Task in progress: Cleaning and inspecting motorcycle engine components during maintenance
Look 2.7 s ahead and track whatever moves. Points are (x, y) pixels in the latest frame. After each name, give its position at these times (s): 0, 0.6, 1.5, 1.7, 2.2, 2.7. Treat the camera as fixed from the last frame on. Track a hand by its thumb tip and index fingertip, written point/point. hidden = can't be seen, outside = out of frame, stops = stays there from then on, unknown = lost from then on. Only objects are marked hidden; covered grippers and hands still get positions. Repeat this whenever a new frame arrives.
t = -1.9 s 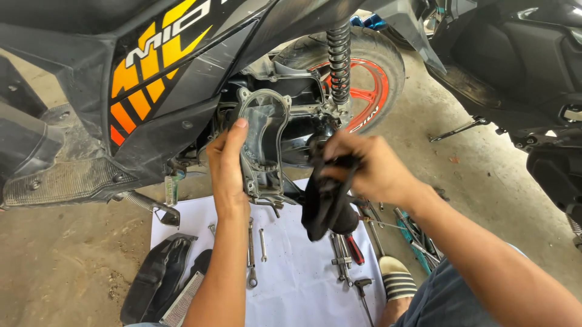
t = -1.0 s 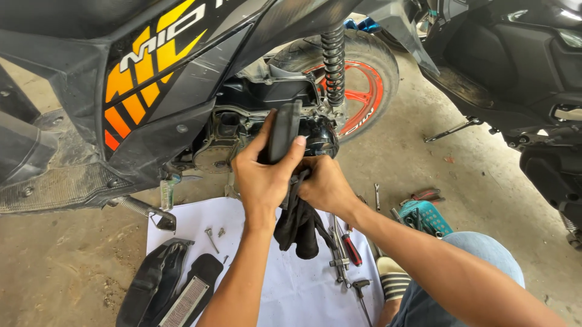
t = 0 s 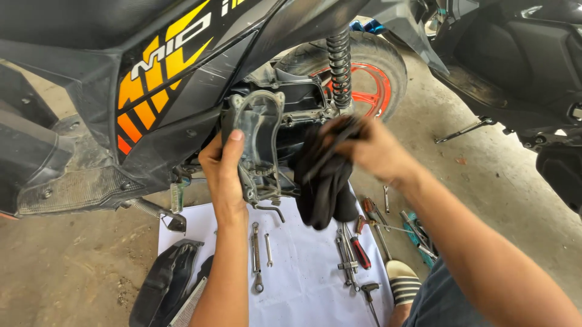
black plastic engine cover: (259, 150) (276, 181) (290, 209) (287, 202) (296, 205) (294, 197)
black cleaning rag: (326, 174) (293, 116) (307, 145) (318, 151) (301, 162) (327, 158)
left hand: (246, 130)/(247, 141) (237, 136)/(273, 133) (274, 145)/(278, 164) (277, 140)/(300, 154) (280, 141)/(291, 158) (275, 138)/(290, 158)
right hand: (334, 152)/(323, 135) (292, 141)/(290, 130) (284, 183)/(286, 166) (300, 135)/(304, 134) (298, 167)/(296, 152) (309, 145)/(312, 136)

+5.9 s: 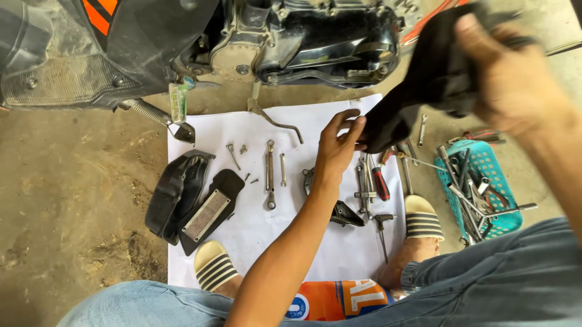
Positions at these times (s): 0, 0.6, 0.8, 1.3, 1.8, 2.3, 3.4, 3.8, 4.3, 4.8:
black cleaning rag: (435, 73) (476, 61) (434, 84) (405, 58) outside outside (350, 40) (364, 20) (314, 41) (315, 50)
left hand: (361, 121)/(358, 112) (399, 134)/(394, 132) (402, 114)/(399, 93) (341, 37)/(340, 46) (387, 16)/outside outside (269, 78)/(269, 47) (271, 74)/(269, 49) (271, 72)/(266, 44) (266, 68)/(260, 42)
right hand: (472, 18)/(459, 35) outside (458, 86)/(457, 50) (407, 28)/(409, 33) outside outside (361, 56)/(354, 47) (364, 54)/(350, 35) (321, 73)/(313, 47) (324, 85)/(311, 69)

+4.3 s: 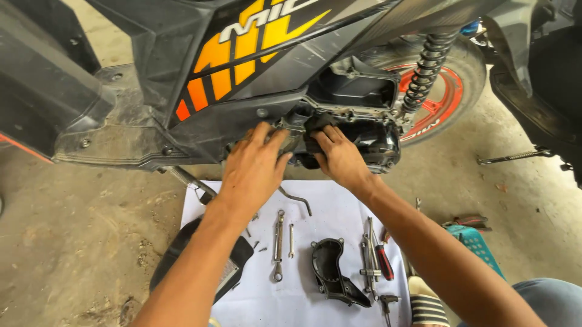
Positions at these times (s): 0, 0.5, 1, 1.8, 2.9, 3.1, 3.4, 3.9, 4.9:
black cleaning rag: (318, 127) (318, 133) (316, 140) (328, 130) (313, 141) (323, 129) (307, 150) (315, 170) (268, 224)
gray foam filter pad: (291, 141) (291, 141) (291, 141) (291, 141) (291, 141) (291, 141) (291, 141) (291, 141) (279, 133)
left hand: (286, 155)/(285, 133) (282, 152)/(280, 132) (270, 159)/(267, 136) (268, 165)/(266, 142) (262, 157)/(258, 134) (261, 155)/(256, 133) (255, 152)/(249, 134) (255, 153)/(248, 136) (268, 146)/(264, 127)
right hand: (322, 152)/(317, 132) (324, 161)/(313, 148) (323, 159)/(312, 150) (326, 152)/(317, 141) (309, 151)/(305, 145) (323, 149)/(318, 134) (300, 166)/(299, 154) (284, 175)/(283, 172) (271, 211)/(270, 194)

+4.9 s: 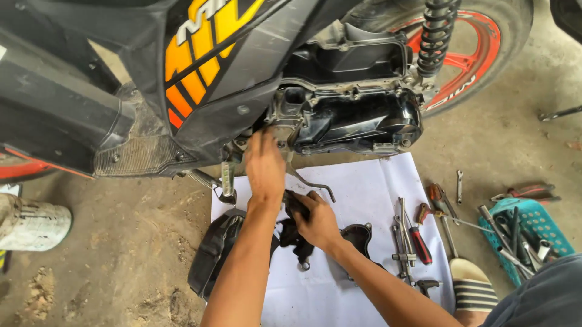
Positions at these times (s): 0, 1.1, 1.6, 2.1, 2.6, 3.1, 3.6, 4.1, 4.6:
black cleaning rag: (294, 225) (306, 212) (304, 178) (311, 182) (316, 184) (339, 196) (486, 156) outside outside
gray foam filter pad: (283, 136) (287, 132) (280, 140) (287, 151) (292, 160) (297, 167) (417, 187) outside outside
left hand: (282, 148)/(273, 130) (278, 147)/(272, 132) (274, 146)/(274, 136) (258, 153)/(264, 139) (261, 157)/(272, 146) (282, 183)/(289, 174) (398, 194)/(389, 186) (571, 169)/(547, 153) outside
right hand: (295, 212)/(292, 195) (307, 199)/(305, 182) (301, 161)/(298, 143) (308, 163)/(306, 144) (314, 168)/(312, 150) (337, 186)/(332, 168) (478, 148)/(476, 134) outside outside

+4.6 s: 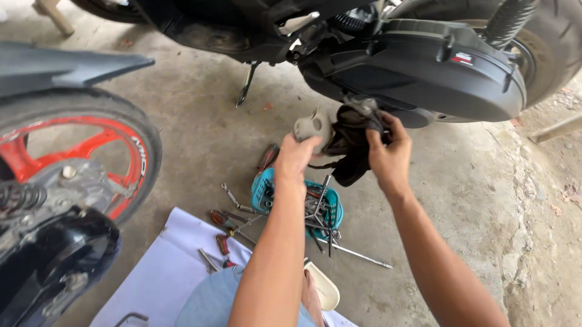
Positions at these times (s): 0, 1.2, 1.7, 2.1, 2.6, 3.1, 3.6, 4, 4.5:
black cleaning rag: (355, 141) (244, 116) (222, 159) (192, 164) (178, 153) (185, 165) (212, 164) (205, 185) (211, 176)
gray foam filter pad: (314, 130) (214, 113) (183, 152) (182, 148) (165, 165) (169, 182) (170, 178) (178, 180) (167, 184)
left hand: (322, 134)/(309, 127) (214, 107)/(208, 93) (163, 149)/(170, 148) (166, 156)/(173, 156) (160, 155)/(166, 153) (155, 172)/(154, 165) (155, 179)/(158, 175) (164, 179)/(167, 177) (157, 181)/(158, 179)
right hand: (370, 129)/(377, 111) (253, 101)/(245, 78) (222, 144)/(214, 132) (196, 176)/(177, 157) (181, 158)/(169, 142) (184, 161)/(170, 139) (200, 138)/(195, 140) (196, 155)/(196, 155) (203, 151)/(200, 146)

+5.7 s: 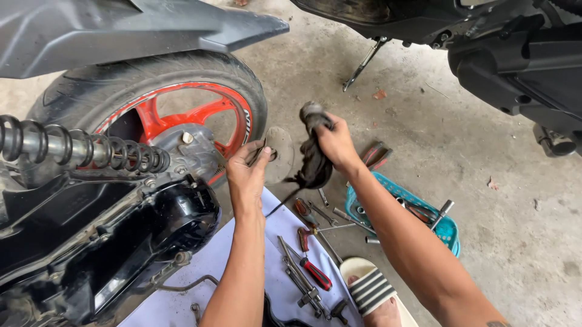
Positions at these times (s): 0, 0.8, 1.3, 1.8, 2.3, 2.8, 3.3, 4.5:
black cleaning rag: (314, 147) (300, 147) (300, 153) (282, 151) (282, 154) (283, 152) (276, 164) (281, 159)
gray foam filter pad: (276, 154) (268, 146) (264, 156) (259, 153) (255, 152) (248, 154) (236, 160) (251, 163)
left hand: (270, 151)/(265, 143) (259, 147)/(255, 142) (257, 140)/(254, 135) (256, 142)/(252, 134) (242, 141)/(238, 135) (241, 147)/(242, 143) (231, 149)/(225, 140) (245, 157)/(239, 146)
right hand: (309, 132)/(301, 125) (295, 124)/(296, 124) (294, 127)/(287, 126) (281, 145)/(274, 125) (273, 132)/(272, 127) (281, 120)/(278, 129) (272, 149)/(268, 132) (275, 137)/(270, 133)

